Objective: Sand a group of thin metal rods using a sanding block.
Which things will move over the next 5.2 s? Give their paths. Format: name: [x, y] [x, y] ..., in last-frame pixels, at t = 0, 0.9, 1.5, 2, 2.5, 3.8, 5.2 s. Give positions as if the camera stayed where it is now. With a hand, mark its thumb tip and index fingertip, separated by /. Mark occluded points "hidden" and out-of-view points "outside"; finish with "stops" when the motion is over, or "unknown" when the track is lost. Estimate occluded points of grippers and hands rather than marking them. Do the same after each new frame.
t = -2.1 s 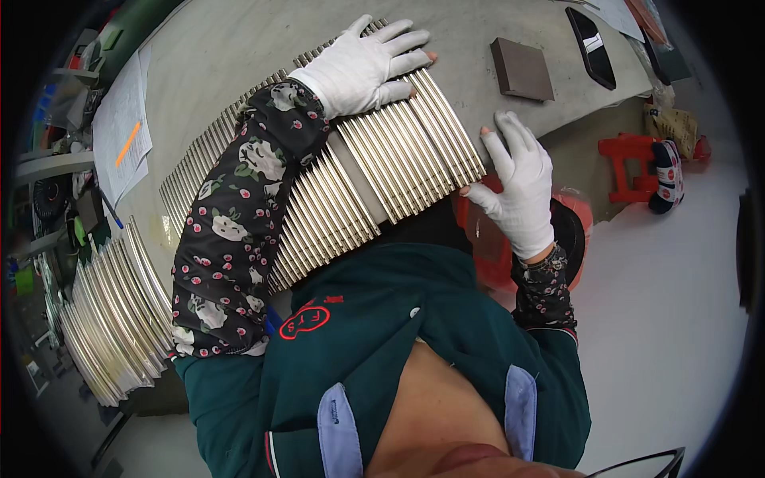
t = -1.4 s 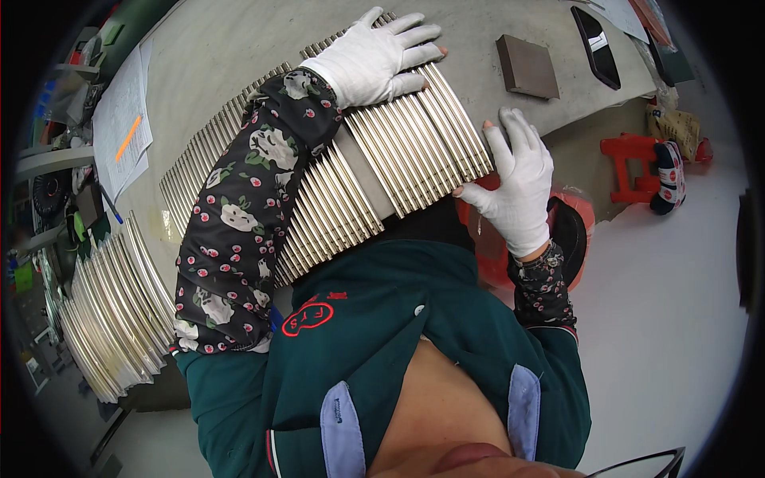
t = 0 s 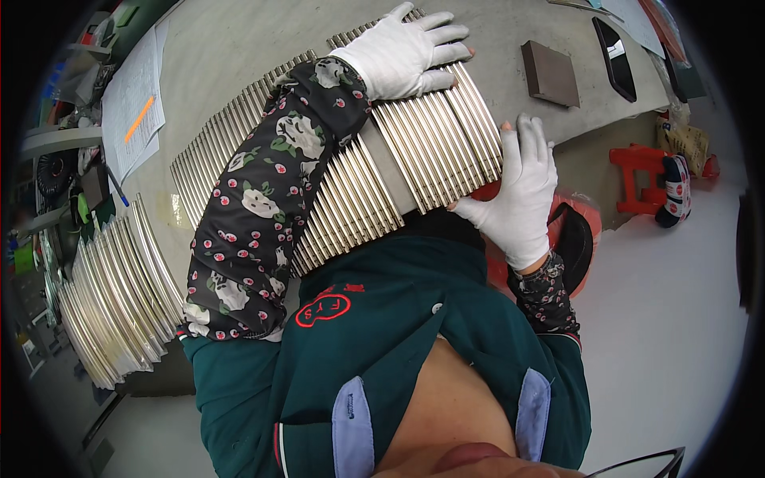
brown sanding block: [551, 74] [544, 85] [482, 186] [516, 207] [483, 187] [520, 217] [512, 207]
group of thin metal rods: hidden [434, 110] [433, 110] [438, 111] [433, 109] [435, 115] [412, 116]
right hand: [449, 198]/[507, 123] [522, 96]/[549, 60] [467, 207]/[476, 146] [497, 243]/[516, 195] [460, 192]/[467, 130] [502, 244]/[518, 197] [493, 225]/[512, 177]

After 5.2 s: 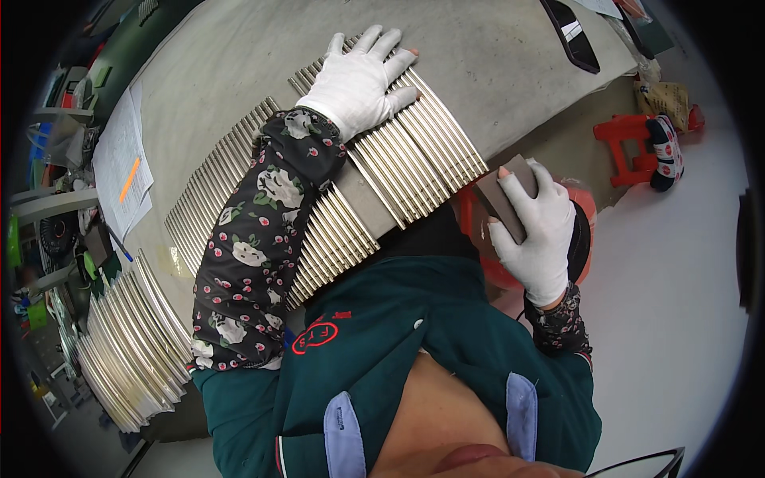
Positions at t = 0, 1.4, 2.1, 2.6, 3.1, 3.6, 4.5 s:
brown sanding block: [509, 196] [518, 188] [530, 172] [498, 117] [517, 191] [520, 195] [523, 181]
group of thin metal rods: [400, 131] hidden [416, 123] [415, 126] [422, 123] [421, 122] hidden
right hand: [495, 218]/[503, 168] [509, 212]/[515, 166] [516, 196]/[528, 148] [494, 145]/[498, 98] [508, 215]/[512, 169] [511, 217]/[516, 171] [515, 210]/[525, 155]

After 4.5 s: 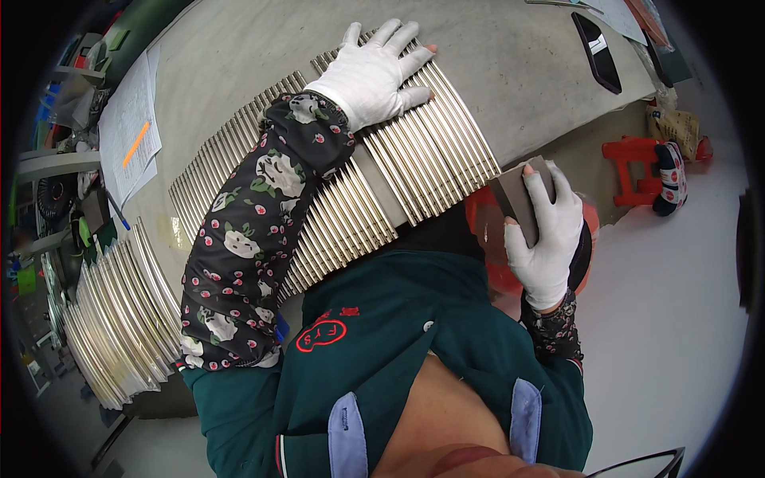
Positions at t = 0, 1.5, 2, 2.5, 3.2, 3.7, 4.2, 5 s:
brown sanding block: [524, 195] [508, 204] [527, 205] [525, 183] [537, 183] [528, 186] [533, 192] [458, 237]
group of thin metal rods: [319, 183] [319, 183] [319, 183] [319, 183] [319, 183] [321, 181] [330, 171] [334, 166]
right hand: [512, 223]/[529, 169] [497, 229]/[508, 183] [511, 228]/[526, 183] [505, 205]/[518, 156] [520, 200]/[540, 154] [514, 199]/[531, 155] [515, 209]/[533, 164] [461, 265]/[454, 220]

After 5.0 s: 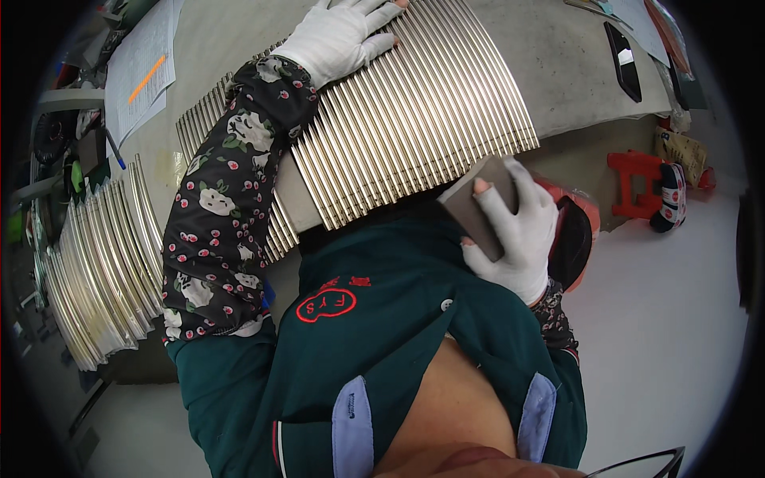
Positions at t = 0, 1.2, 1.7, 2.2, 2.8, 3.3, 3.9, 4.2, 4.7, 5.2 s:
brown sanding block: [480, 203] [545, 144] [530, 115] [532, 115] [526, 117] [350, 230] [308, 200] [312, 209] [320, 211] [328, 238]
group of thin metal rods: [466, 86] [446, 76] [446, 76] [446, 76] [444, 72] [444, 71] [451, 70] [452, 70] hidden hidden
group of thin metal rods: [239, 174] [239, 174] [243, 174] [260, 168] [270, 163] [271, 160] [271, 162] [271, 161] hidden hidden
left hand: [386, 41]/[387, 6] [320, 78]/[326, 14] [247, 161]/[250, 105] [280, 111]/[276, 50] [267, 96]/[261, 51] [279, 93]/[260, 49] stops
right hand: [478, 233]/[481, 183] [531, 159]/[555, 115] [521, 128]/[540, 89] [527, 131]/[543, 87] [518, 138]/[534, 85] [369, 265]/[347, 193] [337, 252]/[319, 182] [335, 245]/[315, 175] [347, 251]/[322, 190] [342, 259]/[327, 198]

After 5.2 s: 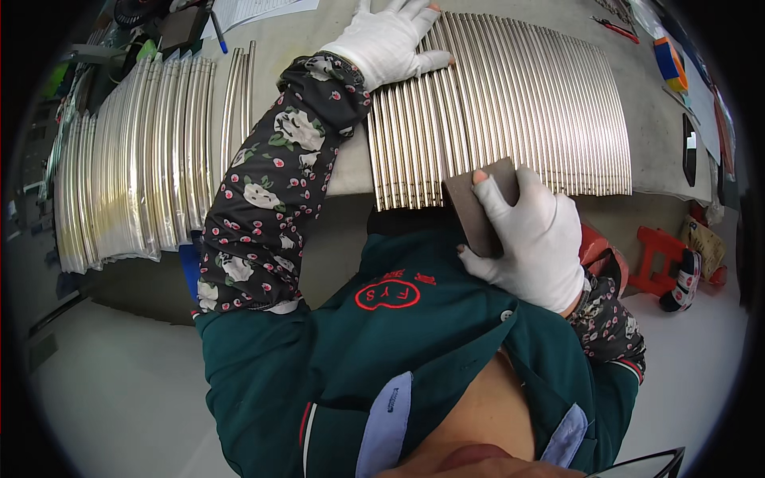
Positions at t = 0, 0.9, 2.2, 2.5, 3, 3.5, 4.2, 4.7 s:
brown sanding block: [483, 203] [633, 127] [660, 141] stops
group of thin metal rods: hidden [563, 104] [555, 103] [561, 109] [555, 119] stops
group of thin metal rods: hidden [486, 102] [469, 104] [481, 104] stops
group of thin metal rods: hidden [399, 112] [388, 112] [395, 105] [386, 105] stops
right hand: [465, 232]/[480, 167] [621, 140]/[645, 120] [588, 181]/[604, 126] [602, 185]/[613, 135] [618, 177]/[620, 167] [617, 180]/[619, 163] [607, 177]/[625, 153] [600, 178]/[626, 145]

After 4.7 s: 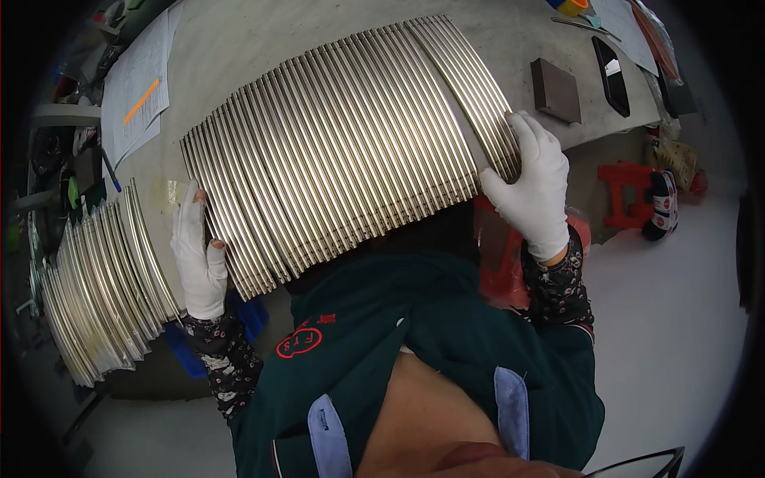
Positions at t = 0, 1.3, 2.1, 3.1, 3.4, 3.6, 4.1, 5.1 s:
group of thin metal rods: [430, 117] [420, 115] [435, 101] [428, 101] [418, 101] [413, 103] [401, 103] [381, 111]
group of thin metal rods: [317, 155] [311, 161] [307, 165] [305, 161] [299, 164] [295, 166] [289, 170] [304, 154]
left hand: [222, 238]/[196, 186] [228, 235]/[205, 181] [234, 235]/[210, 180] [237, 233]/[212, 183] [233, 235]/[210, 182] [232, 236]/[212, 181] [231, 238]/[212, 180] [231, 216]/[224, 185]
right hand: [491, 165]/[511, 115] [463, 178]/[463, 116] [443, 193]/[417, 173] [417, 208]/[386, 202] [410, 210]/[380, 203] [401, 212]/[368, 207] [384, 217]/[353, 212] [347, 227]/[316, 223]

